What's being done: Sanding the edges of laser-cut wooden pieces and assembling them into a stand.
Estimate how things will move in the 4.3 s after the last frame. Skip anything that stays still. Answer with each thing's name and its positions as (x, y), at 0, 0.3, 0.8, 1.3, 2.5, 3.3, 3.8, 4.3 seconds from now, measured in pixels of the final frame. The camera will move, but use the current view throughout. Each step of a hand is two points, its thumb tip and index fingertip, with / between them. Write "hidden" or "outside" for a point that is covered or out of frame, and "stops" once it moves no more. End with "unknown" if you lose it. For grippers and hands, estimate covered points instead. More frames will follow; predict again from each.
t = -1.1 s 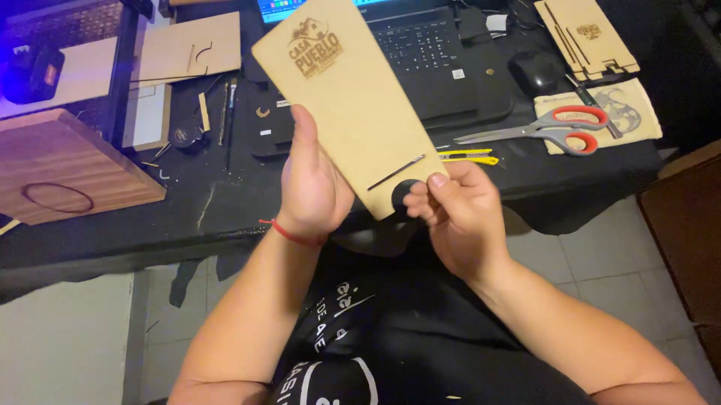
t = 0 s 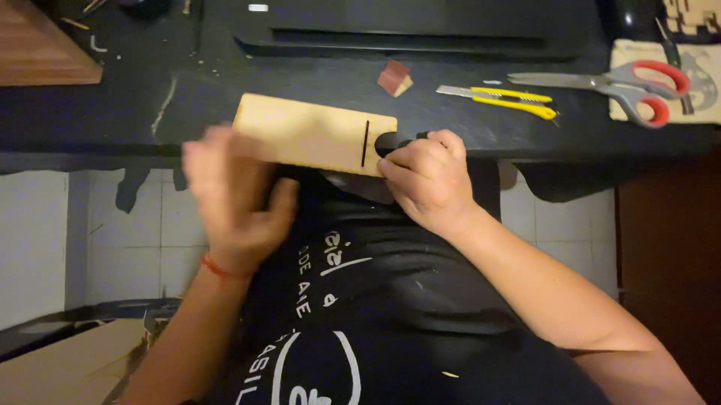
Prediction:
laser-cut wooden panel with slot and notch: (317, 135) (287, 124) (272, 116) (277, 110) (262, 104) (263, 108) (270, 114) (270, 115)
small reddish sandpaper piece: (394, 78) (394, 78) (373, 83) (350, 89) (335, 114) (347, 128) (326, 103) (329, 107)
left hand: (288, 179)/(253, 145) (316, 161)/(328, 147) (302, 140)/(311, 143) (328, 156)/(315, 131) (329, 163)/(299, 109) (334, 140)/(316, 135) (325, 160)/(305, 125) (326, 160)/(306, 125)
right hand: (390, 167)/(381, 168) (384, 113)/(388, 101) (382, 105)/(382, 109) (351, 97)/(341, 96) (335, 111)/(328, 93) (355, 127)/(358, 136) (335, 108)/(329, 117) (339, 127)/(333, 125)

